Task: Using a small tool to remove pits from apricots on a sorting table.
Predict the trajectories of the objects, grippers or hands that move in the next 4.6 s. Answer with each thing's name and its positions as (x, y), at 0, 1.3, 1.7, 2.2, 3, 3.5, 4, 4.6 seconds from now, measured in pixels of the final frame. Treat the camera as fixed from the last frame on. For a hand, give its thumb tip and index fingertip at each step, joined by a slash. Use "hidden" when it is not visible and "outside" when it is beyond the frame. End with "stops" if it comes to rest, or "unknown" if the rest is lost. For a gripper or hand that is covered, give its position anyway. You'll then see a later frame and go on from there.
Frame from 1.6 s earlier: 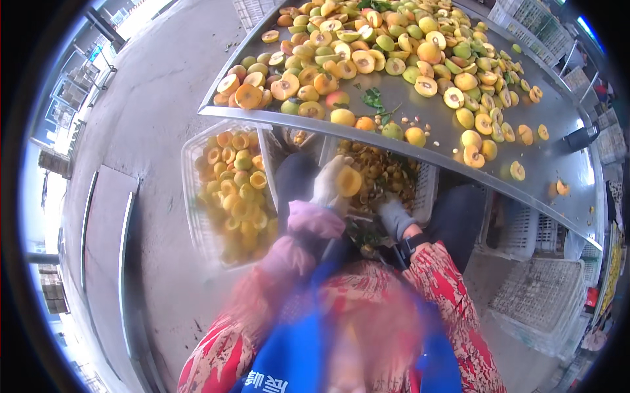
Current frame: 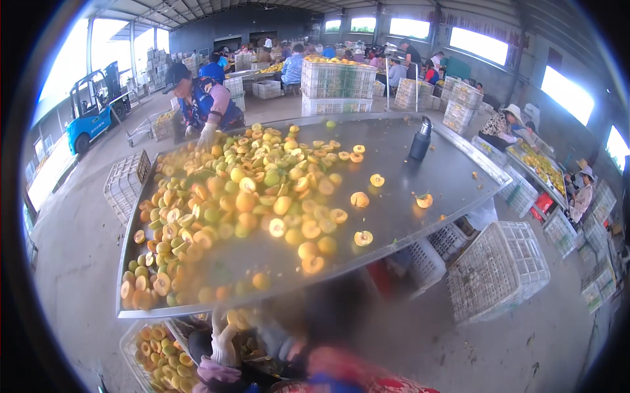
small metal pitting tool: hidden (262, 334) (249, 331) (251, 318) (248, 336) (243, 338) (248, 340) hidden
yellow apricot half: (239, 317) (244, 327) (243, 333) (257, 333) (246, 334) stops
left hand: (244, 329)/(237, 308) (223, 319)/(234, 315) (226, 325)/(234, 323) (249, 324)/(255, 323) (229, 323)/(238, 321) (227, 322)/(231, 319) (231, 322)/(237, 320) (233, 325)/(236, 323)
right hand: (246, 321)/(243, 320) (263, 345)/(265, 347) (251, 342)/(256, 336) (258, 331)/(257, 325) (252, 346)/(255, 350) (243, 338)/(246, 346) (249, 341)/(254, 353) (247, 345)/(251, 360)

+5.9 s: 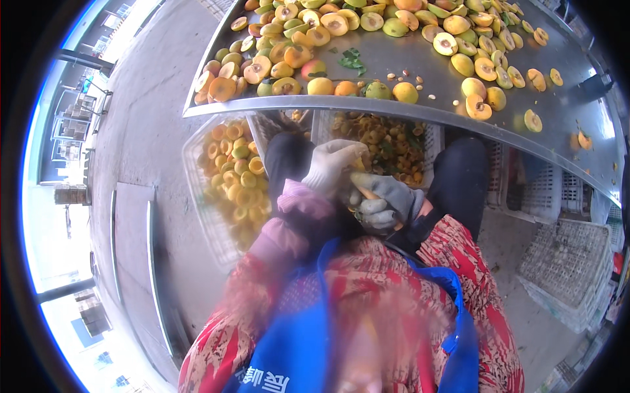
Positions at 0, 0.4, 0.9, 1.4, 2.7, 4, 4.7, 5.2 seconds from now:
small metal pitting tool: (365, 192) (358, 186) hidden hidden (357, 182) (529, 91) (496, 45) (490, 59)
left hand: (359, 153)/(364, 154) (353, 145)/(357, 146) (357, 147)/(361, 146) (351, 126)/(356, 132) (360, 147)/(363, 153) (216, 173)/(213, 169) (300, 52)/(293, 39) (314, 24)/(304, 14)
right hand: (358, 178)/(359, 200) (346, 190)/(347, 196) (350, 193)/(351, 203) (365, 173)/(369, 158) (354, 200)/(368, 201) (524, 93)/(530, 96) (492, 54)/(489, 55) (489, 63)/(500, 65)

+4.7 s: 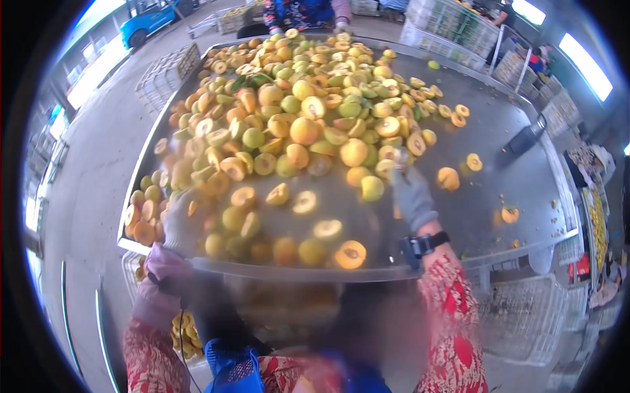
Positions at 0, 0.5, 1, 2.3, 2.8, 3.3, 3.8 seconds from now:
small metal pitting tool: (399, 160) (399, 165) (319, 160) hidden hidden hidden hidden
left hand: (201, 207)/(195, 191) (219, 160)/(211, 145) (237, 166)/(233, 147) (261, 276)/(263, 270) (251, 285)/(254, 281) (243, 282)/(254, 275) (241, 275)/(252, 268)
right hand: (392, 174)/(391, 172) (396, 171)/(410, 168) (320, 174)/(325, 167) (265, 304)/(273, 288) (253, 316)/(260, 310) (262, 309)/(265, 304) (263, 303)/(269, 298)

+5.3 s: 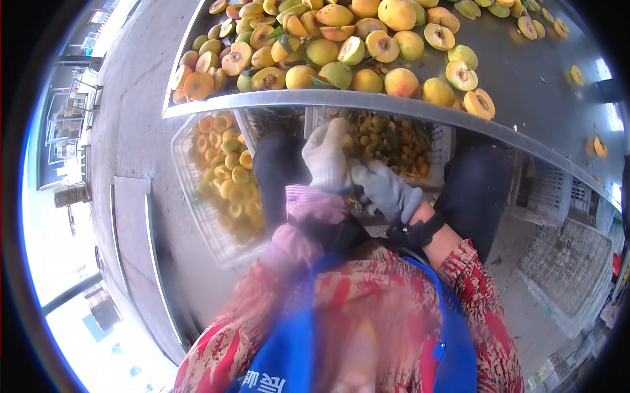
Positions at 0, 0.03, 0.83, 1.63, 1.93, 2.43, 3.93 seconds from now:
small metal pitting tool: hidden hidden hidden (358, 186) (377, 145) (360, 146) hidden
yellow-green apricot half: (348, 140) (349, 140) (346, 149) (354, 162) (241, 140) hidden hidden
yellow apricot half: hidden hidden hidden hidden hidden (352, 51) (353, 147)
left hand: (335, 121)/(342, 124) (336, 122)/(342, 125) (334, 126)/(344, 131) (338, 121)/(360, 134) (214, 122)/(225, 116) (362, 63)/(344, 50) (341, 130)/(349, 127)
right hand: (353, 161)/(348, 178) (354, 162)/(348, 179) (346, 173)/(346, 188) (370, 184)/(366, 216) (370, 158)/(366, 171) (357, 167)/(360, 170) (352, 173)/(353, 182)

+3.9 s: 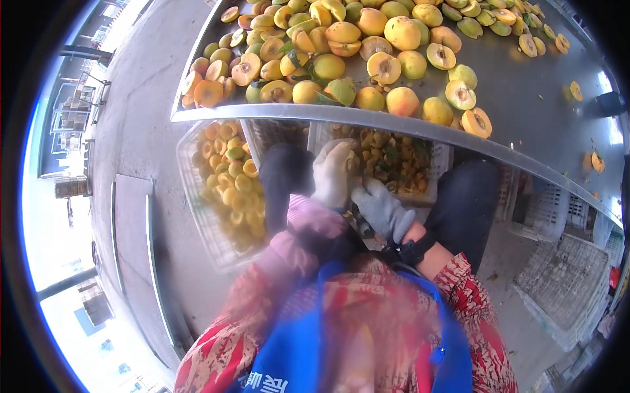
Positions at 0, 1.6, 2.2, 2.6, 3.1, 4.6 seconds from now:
orange apricot half: (384, 68) (384, 68) (383, 53) (375, 71) (329, 160) (346, 163)
left hand: (341, 146)/(349, 143) (330, 131)/(334, 133) (374, 60)/(356, 45) (380, 88)/(369, 68) (310, 133)/(333, 131) (336, 137)/(352, 149)
right hand: (351, 187)/(351, 196) (388, 176)/(380, 181) (373, 164)/(381, 146) (369, 187)/(365, 181) (344, 186)/(350, 187) (350, 197)/(348, 203)

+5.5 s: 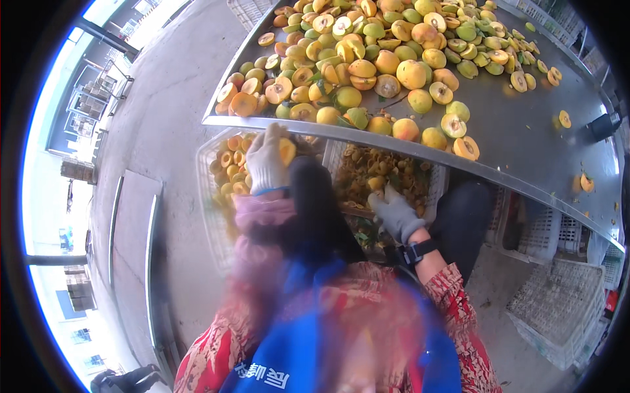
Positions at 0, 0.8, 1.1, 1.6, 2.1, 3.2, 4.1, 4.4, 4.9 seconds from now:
small metal pitting tool: (383, 193) (381, 177) (367, 175) (356, 183) (378, 164) (356, 182) hidden hidden hidden
large orange apricot half: (411, 74) (400, 77) (343, 156) (350, 175) (360, 182) (348, 171) (354, 176) (357, 180) (356, 184)
left hand: (276, 127)/(280, 129) (394, 72)/(392, 70) (324, 137)/(339, 132) (337, 159)/(346, 155) (358, 178)/(357, 166) (331, 155)/(347, 153) (345, 161)/(351, 163) (348, 163)/(355, 164) (347, 169)/(352, 166)
right hand: (372, 199)/(369, 193) (372, 191)/(368, 192) (363, 187)/(362, 193) (353, 195)/(356, 197) (375, 175)/(377, 173) (352, 191)/(357, 194) (356, 195)/(355, 210) (355, 199)/(355, 215) (352, 205)/(354, 219)

